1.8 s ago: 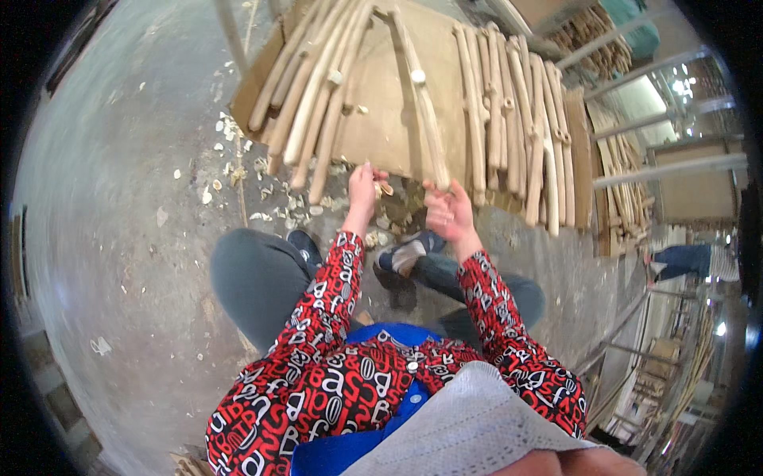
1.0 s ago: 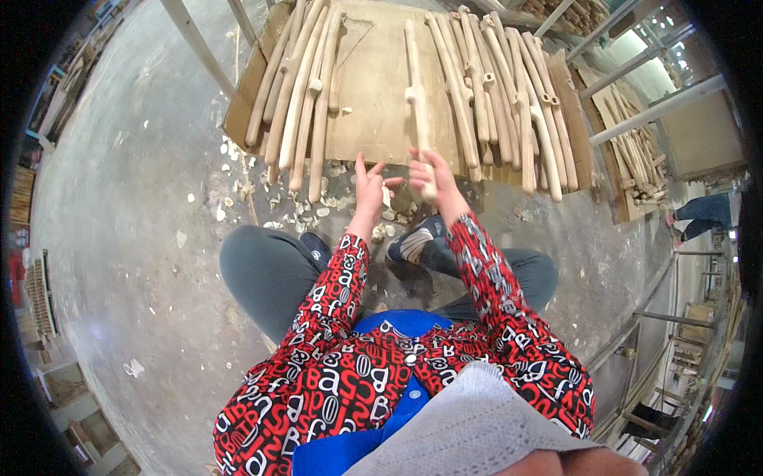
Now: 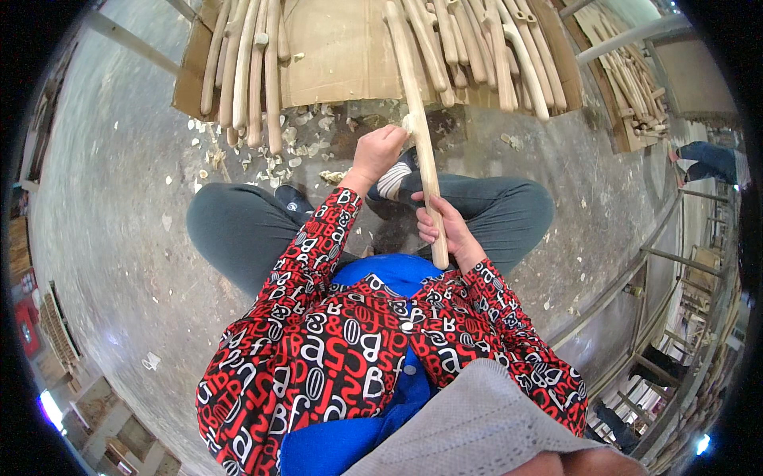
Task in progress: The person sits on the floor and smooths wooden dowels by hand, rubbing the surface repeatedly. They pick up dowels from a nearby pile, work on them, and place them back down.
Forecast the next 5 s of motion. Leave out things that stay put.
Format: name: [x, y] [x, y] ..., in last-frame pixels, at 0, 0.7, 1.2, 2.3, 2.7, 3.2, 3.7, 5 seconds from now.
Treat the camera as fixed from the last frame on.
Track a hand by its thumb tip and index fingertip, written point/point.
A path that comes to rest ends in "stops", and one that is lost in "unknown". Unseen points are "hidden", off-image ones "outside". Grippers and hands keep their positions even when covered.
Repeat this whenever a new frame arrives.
curved wooden dowel with socket: [421, 129] [418, 126] [410, 132] [404, 123] [399, 122] [413, 127] [418, 130] [413, 125]
wad of pale tape scraps: hidden [341, 126] hidden [385, 148] [380, 149] [389, 148] hidden hidden
left hand: [408, 136]/[402, 133] [332, 104]/[331, 105] [386, 113]/[391, 125] [389, 125]/[393, 129] [392, 126]/[394, 133] [396, 128]/[401, 130] [399, 125]/[402, 125] [408, 138]/[396, 130]
right hand: [432, 195]/[414, 197] [450, 192]/[430, 200] [423, 206]/[423, 207] [417, 216]/[432, 208] [414, 214]/[428, 206] [423, 209]/[420, 201] [438, 203]/[421, 195] [418, 202]/[427, 204]

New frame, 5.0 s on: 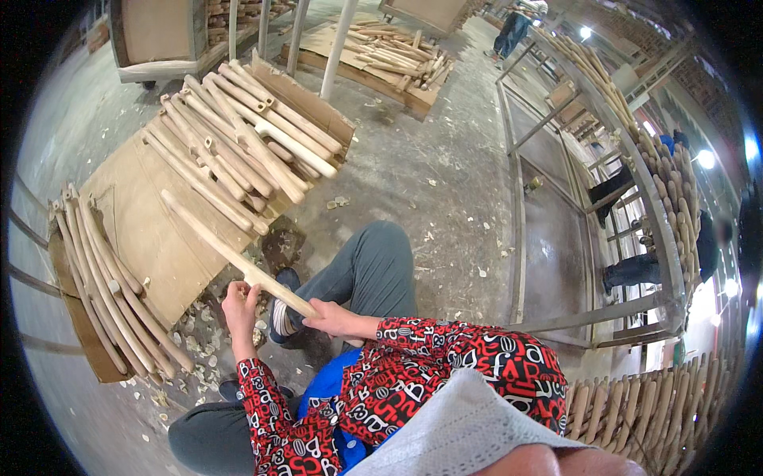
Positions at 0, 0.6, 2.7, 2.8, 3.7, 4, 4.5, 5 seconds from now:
curved wooden dowel with socket: [253, 273] [254, 271] [269, 276] [269, 276] [249, 265] [260, 268] stops
left hand: [257, 285]/[246, 287] [262, 281]/[252, 289] [253, 289]/[254, 290] [251, 289]/[253, 290] [256, 286]/[260, 290] [254, 283]/[254, 287] [247, 274]/[248, 278] [241, 276]/[246, 281]
right hand: [304, 321]/[313, 316] [305, 324]/[311, 319] [319, 327]/[316, 306] [319, 327]/[315, 305] [324, 324]/[324, 309] [318, 326]/[318, 307] [317, 328]/[316, 310] [309, 331]/[305, 321]

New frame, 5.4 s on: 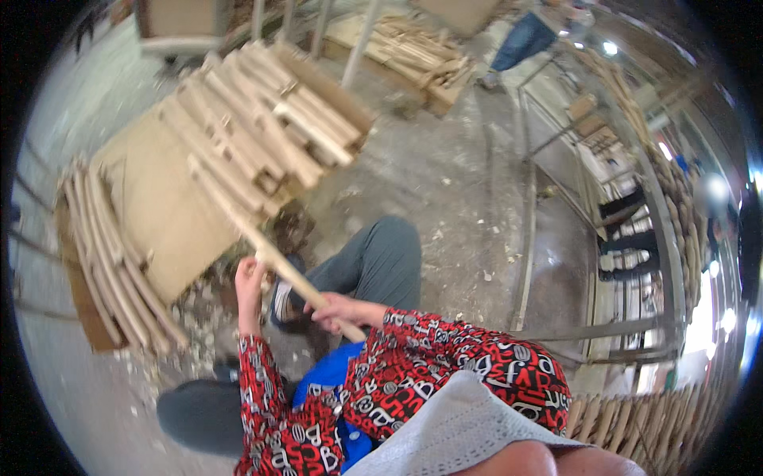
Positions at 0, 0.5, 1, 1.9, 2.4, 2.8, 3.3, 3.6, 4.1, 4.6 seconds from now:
curved wooden dowel with socket: [267, 251] [264, 261] [265, 262] [267, 255] [266, 261] [272, 263] [261, 254] [262, 255] [262, 256] [264, 194]
wad of pale tape scraps: hidden [245, 275] hidden hidden hidden hidden hidden hidden hidden [233, 301]
left hand: [263, 262]/[262, 262] [260, 267]/[256, 269] [261, 268]/[255, 272] [253, 283]/[257, 282] [255, 258]/[251, 255] [254, 259]/[250, 257] [307, 292]/[305, 288] [257, 260]/[252, 258] [261, 276]/[257, 276] [212, 289]/[213, 286]
right hand: [312, 317]/[307, 312] [316, 324]/[311, 320] [317, 325]/[313, 321] [316, 309]/[309, 315] [310, 312]/[308, 317] [311, 313]/[308, 318] [312, 305]/[311, 315] [309, 311]/[304, 316] [311, 306]/[303, 314] [310, 250]/[308, 243]

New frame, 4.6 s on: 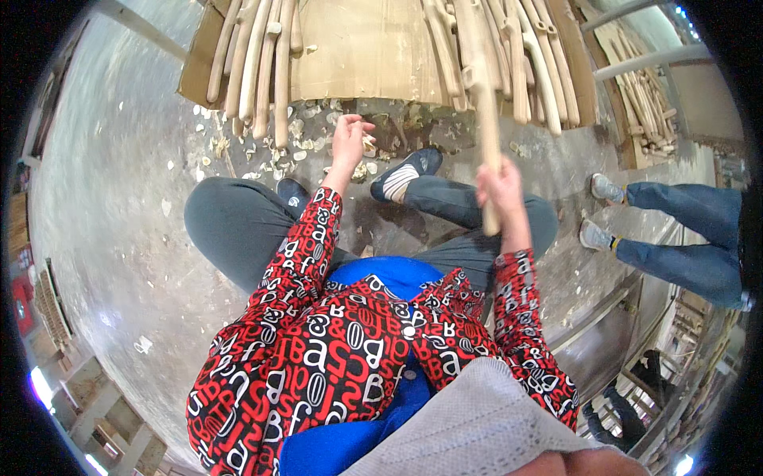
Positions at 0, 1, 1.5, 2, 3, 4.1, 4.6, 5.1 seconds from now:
curved wooden dowel with socket: [269, 40] [296, 29] [418, 118] [418, 130] [421, 139] stops
left hand: [359, 117]/[361, 116] [387, 140]/[395, 138] [406, 119]/[399, 125] [402, 130]/[393, 129] [402, 134]/[396, 136] [406, 131]/[402, 128] [393, 135]/[390, 140] [414, 139]/[412, 127]
right hand: [480, 166]/[481, 160] [337, 61]/[326, 65] [427, 190]/[419, 191] [410, 206]/[418, 200] [419, 217]/[432, 206] [417, 218]/[425, 203] [418, 218]/[421, 202] [420, 217]/[419, 203]

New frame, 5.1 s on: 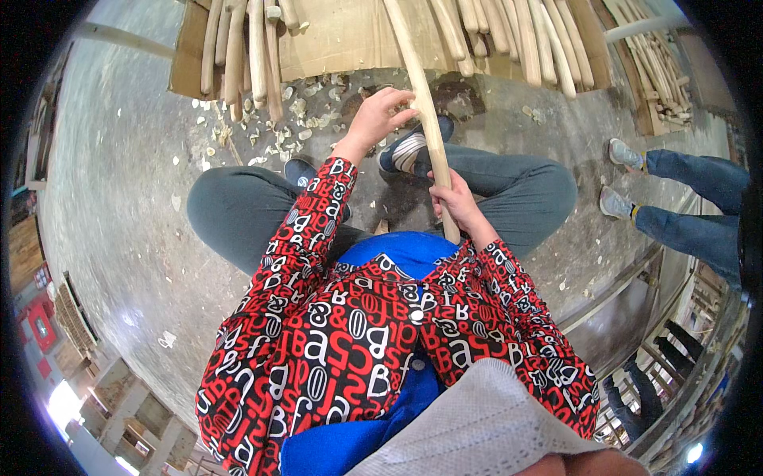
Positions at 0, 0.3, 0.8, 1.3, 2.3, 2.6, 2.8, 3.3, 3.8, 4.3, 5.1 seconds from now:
curved wooden dowel with socket: [426, 105] [424, 108] [421, 107] [420, 104] [414, 103] [414, 104] [414, 105] [413, 105] [417, 102] [434, 92] [438, 98]
left hand: [416, 108]/[412, 95] [416, 113]/[409, 103] [408, 110]/[405, 101] [407, 128]/[401, 124] [399, 112]/[404, 115] [399, 112]/[404, 117] [399, 112]/[404, 116] [402, 115]/[406, 120] [402, 119]/[404, 126] [411, 95]/[414, 97] [419, 64]/[423, 59]
right hand: [430, 189]/[429, 175] [428, 189]/[428, 176] [426, 189]/[431, 173] [425, 185]/[429, 173] [422, 185]/[429, 172] [422, 185]/[429, 169] [421, 186]/[430, 173] [421, 186]/[432, 172] [422, 184]/[426, 166] [455, 175]/[424, 163] [465, 181]/[438, 174]

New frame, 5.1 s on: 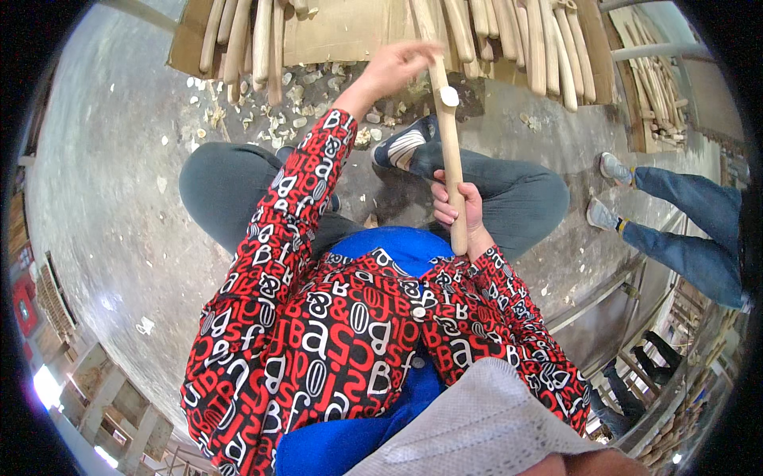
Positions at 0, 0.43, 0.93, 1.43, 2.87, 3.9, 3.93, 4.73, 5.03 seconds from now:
left hand: [432, 62]/[436, 59] [425, 98]/[423, 91] [435, 101]/[427, 95] [421, 88]/[429, 87] [426, 111]/[428, 101] [392, 89]/[391, 92] [399, 87]/[399, 91] [440, 99]/[438, 89] [449, 101]/[452, 91]
right hand: [463, 183]/[436, 173] [438, 184]/[427, 176] [433, 182]/[425, 178] [441, 178]/[428, 172] [428, 183]/[426, 176] [446, 183]/[428, 177] [446, 183]/[429, 177] [456, 180]/[434, 177] [455, 183]/[431, 181]

